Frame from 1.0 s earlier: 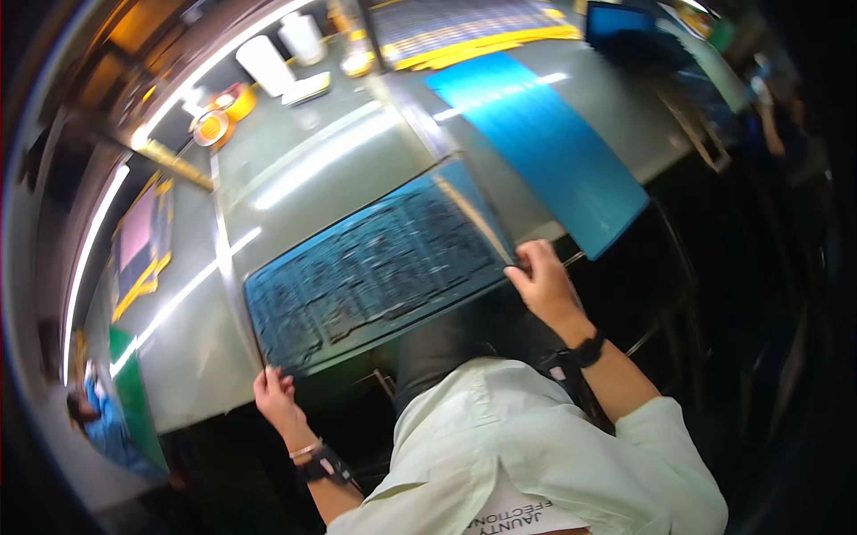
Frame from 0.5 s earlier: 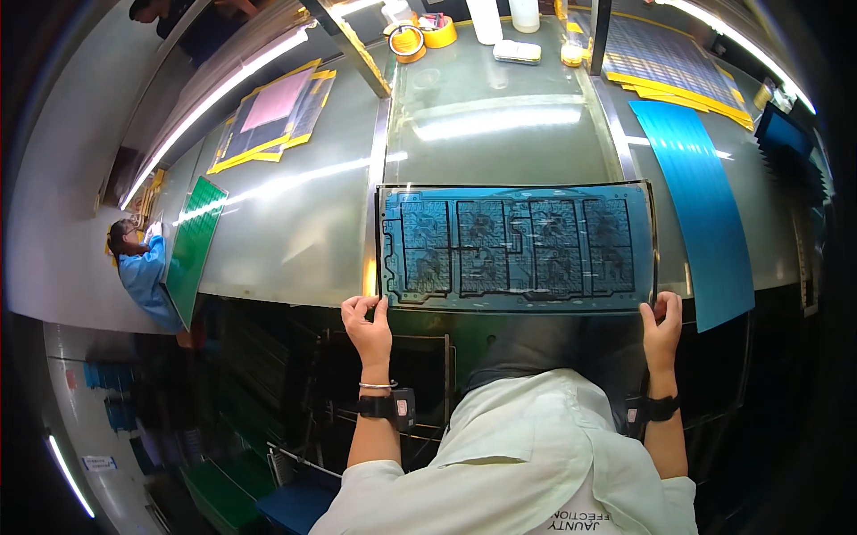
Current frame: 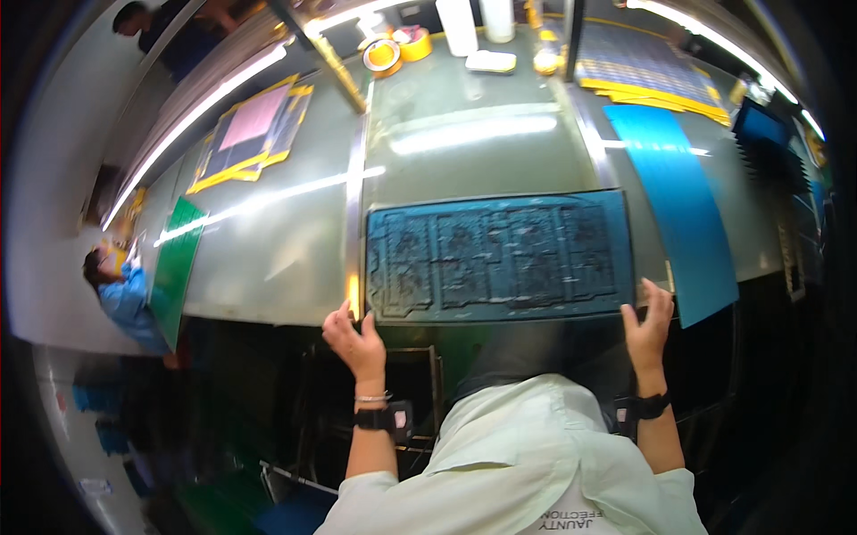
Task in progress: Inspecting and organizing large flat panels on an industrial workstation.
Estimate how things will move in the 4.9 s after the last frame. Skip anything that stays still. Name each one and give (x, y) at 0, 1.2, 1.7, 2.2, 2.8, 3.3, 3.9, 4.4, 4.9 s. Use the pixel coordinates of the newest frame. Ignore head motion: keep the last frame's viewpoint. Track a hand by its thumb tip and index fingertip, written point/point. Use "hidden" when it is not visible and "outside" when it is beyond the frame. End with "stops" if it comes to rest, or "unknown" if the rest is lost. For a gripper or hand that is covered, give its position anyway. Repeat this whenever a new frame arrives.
left hand: (369, 316)/(348, 301) (386, 231)/(367, 213) (379, 232)/(359, 213) (512, 352)/(518, 349) (501, 331)/(522, 343) (452, 311)/(464, 299) (627, 210)/(640, 174) (484, 281)/(483, 263) (493, 316)/(522, 284)
right hand: (630, 308)/(644, 284) (615, 223)/(610, 195) (623, 314)/(633, 308) (620, 301)/(621, 313) (626, 303)/(634, 311) (628, 340)/(627, 343) (799, 180)/(795, 153) unknown

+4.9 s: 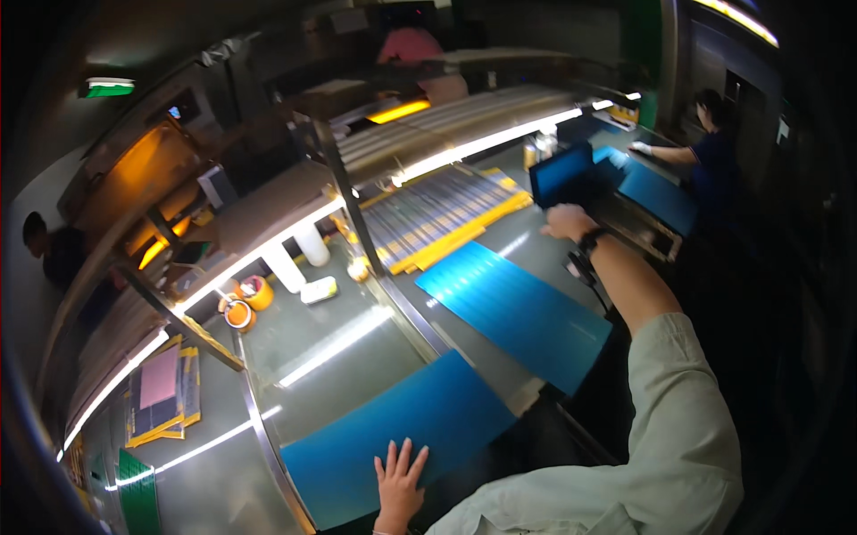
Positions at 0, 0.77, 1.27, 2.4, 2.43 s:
plain blue panel: (516, 313) (543, 365) (565, 371) (691, 414) (689, 414)
left hand: (421, 483)/(427, 451) (409, 485)/(422, 451) (405, 488)/(418, 453) (401, 478)/(406, 447) (401, 479)/(406, 447)
right hand: (544, 231)/(553, 222) (601, 417)/(590, 413) (612, 410)/(602, 407) (682, 443)/(684, 447) (680, 443)/(682, 447)

